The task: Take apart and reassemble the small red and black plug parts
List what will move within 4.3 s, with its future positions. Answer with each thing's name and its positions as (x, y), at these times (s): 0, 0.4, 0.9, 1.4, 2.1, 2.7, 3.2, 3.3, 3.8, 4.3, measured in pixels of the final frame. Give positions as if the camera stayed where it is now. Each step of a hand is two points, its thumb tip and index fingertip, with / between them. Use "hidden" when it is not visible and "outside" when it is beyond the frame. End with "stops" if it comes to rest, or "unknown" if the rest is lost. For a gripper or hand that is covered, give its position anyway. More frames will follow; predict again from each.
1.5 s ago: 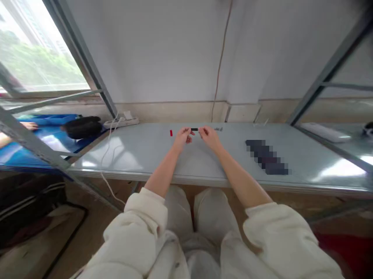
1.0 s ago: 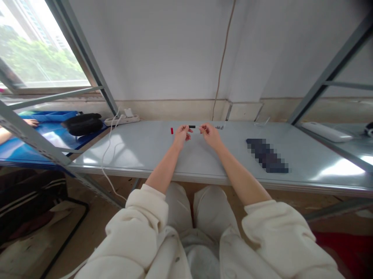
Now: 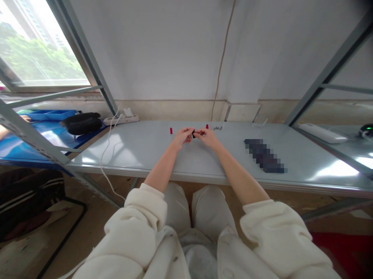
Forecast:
red plug sleeve: (171, 131) (171, 131) (171, 131) (171, 131) (171, 131) (171, 131) (171, 131) (172, 130) (177, 128) (190, 126)
black plug sleeve: (194, 134) (194, 135) (201, 136) (208, 135) stops
left hand: (194, 128)/(194, 132) (195, 130)/(194, 133) (193, 133)/(193, 135) (195, 134)/(194, 136) (194, 134)/(194, 136) (193, 135)/(194, 136) (184, 129)/(182, 121) (179, 128)/(172, 119) (180, 129)/(175, 125) (189, 124)/(192, 126)
right hand: (194, 134)/(194, 136) (191, 139)/(195, 140) (199, 140)/(202, 141) (207, 138)/(210, 139) (207, 137)/(208, 137) (211, 137)/(213, 137) (210, 138)/(214, 138) (210, 139)/(215, 137) (200, 141)/(204, 143) (196, 129)/(196, 135)

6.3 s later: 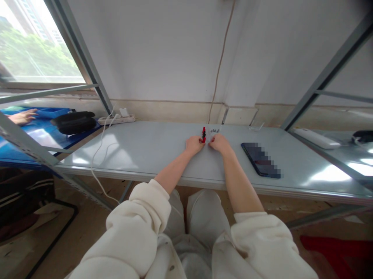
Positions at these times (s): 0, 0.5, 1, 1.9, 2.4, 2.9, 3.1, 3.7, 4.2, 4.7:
red plug sleeve: (203, 139) (203, 141) (204, 135) (202, 135) (201, 135) (201, 134) (202, 135) (205, 140) (204, 141) (193, 133)
left hand: (205, 144)/(203, 144) (202, 142)/(204, 141) (201, 134)/(202, 135) (199, 134)/(200, 135) (202, 136)/(202, 134) (203, 137)/(203, 133) (204, 138)/(205, 133) (203, 136)/(205, 137) (203, 139)/(201, 137) (196, 135)/(195, 134)

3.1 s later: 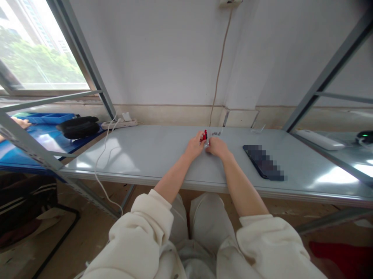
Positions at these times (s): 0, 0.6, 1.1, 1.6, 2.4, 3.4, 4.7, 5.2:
red plug sleeve: (204, 138) (207, 142) (206, 144) (194, 136) (170, 138) stops
left hand: (206, 140)/(206, 136) (205, 139)/(206, 140) (205, 142)/(202, 139) (197, 137)/(197, 137) (172, 140)/(170, 141) (172, 140)/(167, 138) (202, 144)/(207, 133) (201, 143)/(202, 140)

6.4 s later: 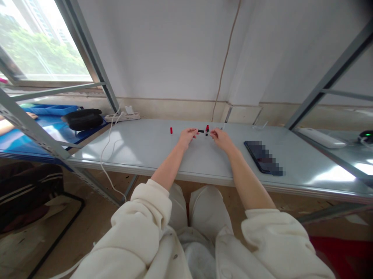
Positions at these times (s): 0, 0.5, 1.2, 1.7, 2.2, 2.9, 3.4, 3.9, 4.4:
black plug sleeve: (201, 131) (205, 135) (196, 131) (178, 131) stops
left hand: (199, 130)/(198, 131) (203, 134)/(201, 135) (166, 122)/(167, 125) (160, 127)/(161, 128) (161, 127)/(163, 128) (162, 126)/(163, 128) (165, 125)/(167, 129) (188, 139)/(187, 140) (207, 138)/(209, 128)
right hand: (211, 135)/(209, 134) (208, 139)/(205, 135) (195, 136)/(195, 135) (178, 136)/(178, 136) (176, 135)/(176, 135) (177, 136)/(178, 130) (204, 129)/(203, 128) (215, 137)/(217, 135) (213, 137)/(214, 137)

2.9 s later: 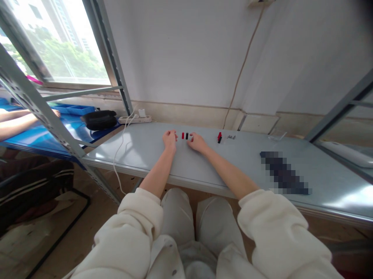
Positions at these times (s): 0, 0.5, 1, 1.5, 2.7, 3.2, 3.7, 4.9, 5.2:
black plug sleeve: (219, 140) (219, 140) (219, 140) hidden (209, 139) (210, 139) (212, 144) (205, 138) (196, 137)
left hand: (174, 131)/(176, 132) (178, 130)/(179, 134) (200, 145)/(199, 147) (219, 145)/(222, 135) (204, 140)/(204, 138) (205, 140)/(206, 138) (208, 143)/(208, 142) (184, 129)/(186, 131) (181, 134)/(182, 134)
right hand: (188, 142)/(189, 135) (218, 136)/(216, 135) (228, 145)/(230, 143) (226, 145)/(227, 145) (224, 143)/(224, 143) (216, 146)/(216, 146) (214, 146)/(214, 145) (203, 143)/(203, 142) (194, 141)/(194, 141)

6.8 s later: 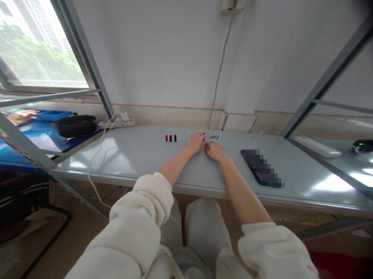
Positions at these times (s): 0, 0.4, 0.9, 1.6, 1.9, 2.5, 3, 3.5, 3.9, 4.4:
red plug sleeve: (203, 139) (198, 141) (194, 143) (192, 140) (192, 141) (196, 140) (192, 139) (191, 142) (185, 138) (181, 139)
left hand: (202, 141)/(205, 137) (199, 142)/(200, 141) (192, 144)/(192, 143) (189, 140)/(187, 140) (189, 140)/(187, 140) (193, 142)/(191, 142) (191, 138)/(189, 138) (190, 136)/(187, 137) (167, 132)/(169, 134) (170, 134)/(171, 134)
right hand: (206, 148)/(205, 146) (202, 146)/(204, 143) (201, 145)/(204, 142) (205, 136)/(206, 138) (203, 136)/(204, 140) (202, 134)/(203, 139) (194, 141)/(197, 143) (190, 147)/(192, 147) (182, 143)/(185, 143) (180, 145)/(182, 143)

